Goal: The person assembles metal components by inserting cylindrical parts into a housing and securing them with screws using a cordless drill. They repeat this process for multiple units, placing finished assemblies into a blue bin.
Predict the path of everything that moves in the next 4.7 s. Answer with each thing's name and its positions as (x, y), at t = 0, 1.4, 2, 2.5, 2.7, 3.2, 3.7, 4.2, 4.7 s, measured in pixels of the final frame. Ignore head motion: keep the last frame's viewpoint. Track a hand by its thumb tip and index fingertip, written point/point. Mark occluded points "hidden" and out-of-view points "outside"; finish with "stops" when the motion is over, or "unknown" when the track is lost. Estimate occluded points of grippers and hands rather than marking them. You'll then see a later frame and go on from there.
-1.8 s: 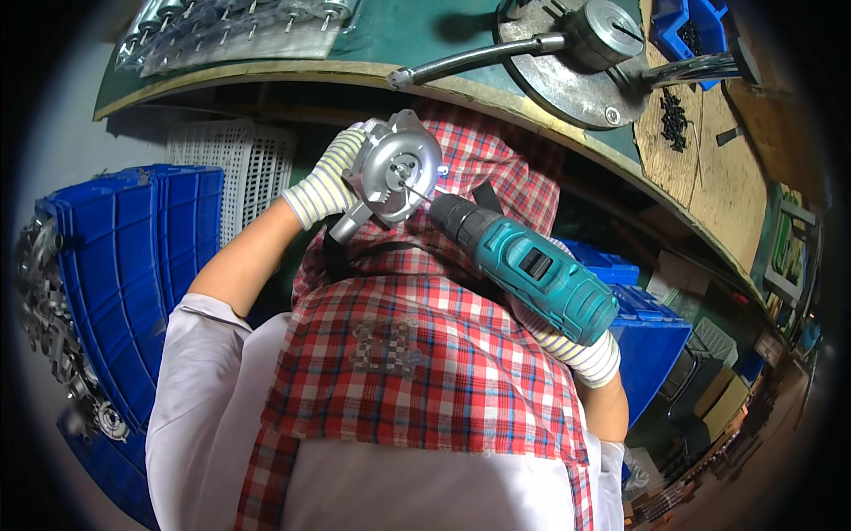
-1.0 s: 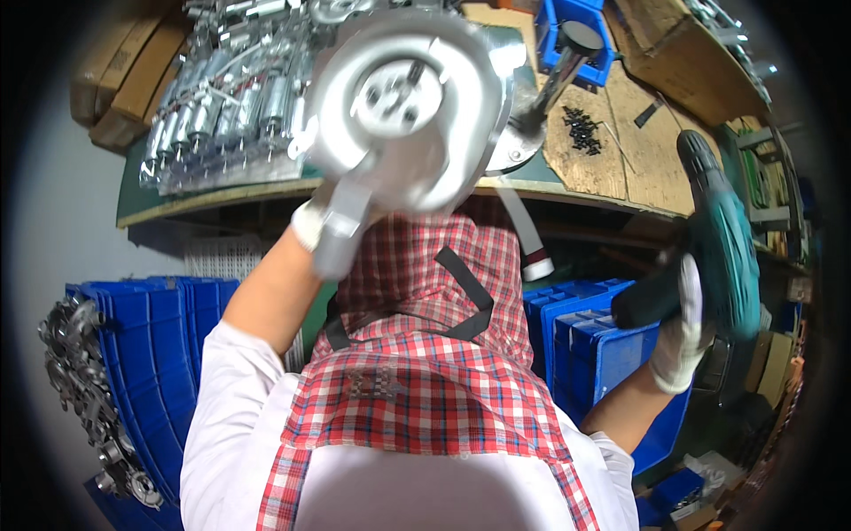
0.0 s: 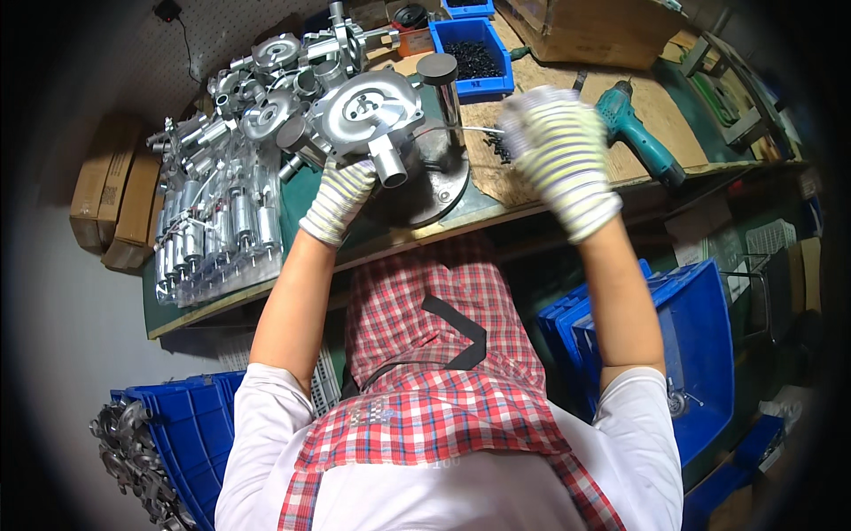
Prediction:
teal cordless drill: (628, 126) (628, 126) (628, 126) (620, 117) (634, 101) outside outside outside outside
round metal housing with motor attached: (368, 113) (378, 105) (372, 109) (332, 110) stops
metal fixture lever: hidden (375, 237) (470, 205) (455, 180) stops
left hand: (387, 160)/(387, 132) (403, 147)/(422, 122) (390, 144)/(436, 128) (394, 194)/(356, 157) (341, 206)/(341, 176) (403, 5)/outside (411, 11)/outside outside outside
right hand: (506, 116)/(523, 114) (344, 277)/(345, 268) (534, 206)/(522, 173) (632, 143)/(644, 113) (638, 127)/(647, 100) outside outside unknown

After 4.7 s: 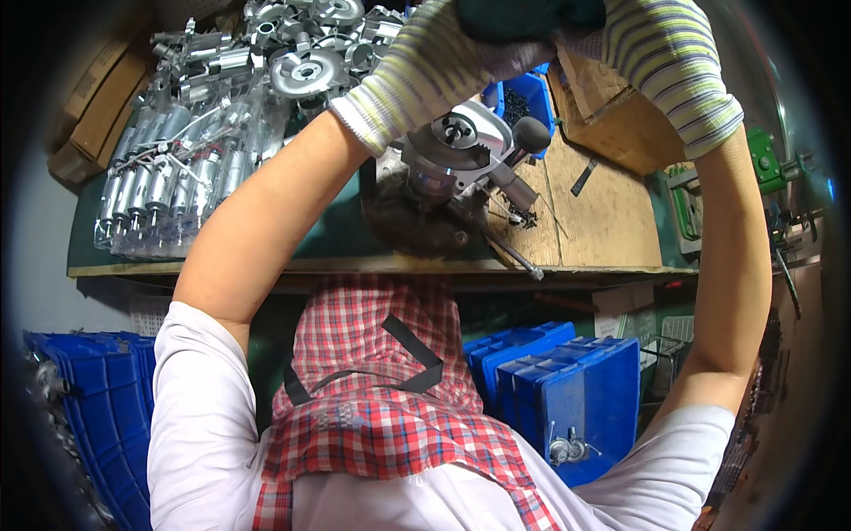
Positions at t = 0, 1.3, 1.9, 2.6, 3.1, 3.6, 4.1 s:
teal cordless drill: (529, 17) (559, 30) (548, 35) (562, 39) (541, 32) (534, 40) (527, 43)
left hand: (547, 56)/(535, 12) (580, 64)/(573, 7) (558, 90)/(563, 52) (573, 90)/(566, 47) (567, 69)/(561, 5) (540, 62)/outside (541, 93)/(535, 22)
right hand: outside (579, 8)/(567, 10) (601, 20)/(603, 19) (639, 27)/(651, 19) outside outside (602, 16)/outside

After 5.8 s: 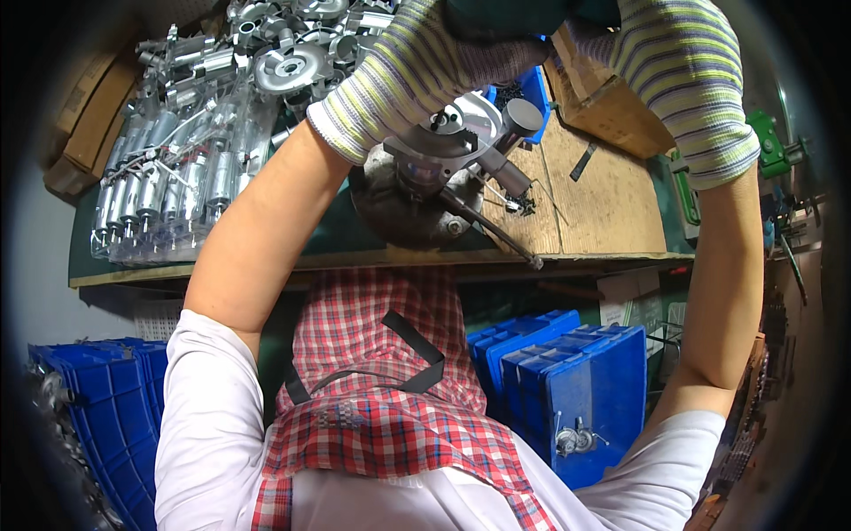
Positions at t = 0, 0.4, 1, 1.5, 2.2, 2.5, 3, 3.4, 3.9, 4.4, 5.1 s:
teal cordless drill: (519, 17) (490, 22) (656, 115) (694, 153) (607, 180) (608, 188) stops
round metal housing with motor attached: (447, 129) (447, 129) (447, 129) (447, 129) (447, 129) (440, 131) (512, 192) (637, 388) (574, 399) hidden hidden
metal fixture lever: (493, 230) (493, 230) (493, 230) (464, 219) (398, 252) (373, 246) (330, 237) stops
round metal housing: hidden hidden hidden hidden hidden hidden hidden hidden hidden (141, 89) (137, 73)
left hand: (544, 59)/(546, 44) (515, 59)/(509, 21) (564, 45)/outside (519, 287)/(545, 258) (435, 344)/(429, 335) (396, 197)/(374, 168) (463, 216)/(487, 176) (514, 397)/(523, 355) (291, 264)/(293, 229) (190, 213)/(175, 196) (151, 62)/(132, 67)
right hand: outside (603, 12)/outside (660, 52)/(645, 12) (667, 165)/(684, 165) (607, 194)/(624, 174) (458, 166)/(400, 200) (465, 277)/(517, 200) (585, 383)/(607, 336) (568, 389)/(575, 381) (636, 361)/(641, 359) (591, 317)/(589, 304)

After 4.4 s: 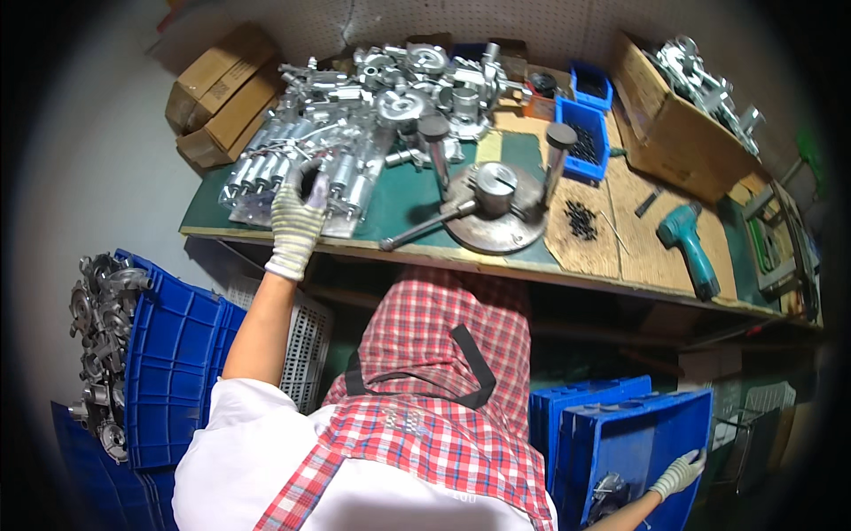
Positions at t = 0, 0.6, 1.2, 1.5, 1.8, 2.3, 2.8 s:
round metal housing: (308, 84) (297, 79) (348, 291) (404, 318) (405, 314) (410, 315) (381, 296)
silver cylindrical motor with wires: hidden hidden hidden hidden (303, 147) (294, 113) (298, 112)
left hand: (325, 176)/(317, 164) (309, 75)/(293, 74) (361, 265)/(383, 267) (284, 145)/(277, 141) (320, 141)/(312, 122) (307, 116)/(292, 93) (264, 119)/(276, 73)
right hand: (699, 451)/(705, 450) (651, 361)/(653, 349) (362, 328)/(359, 268) (402, 335)/(418, 308) (399, 331)/(418, 301) (405, 331)/(420, 305) (387, 310)/(410, 252)

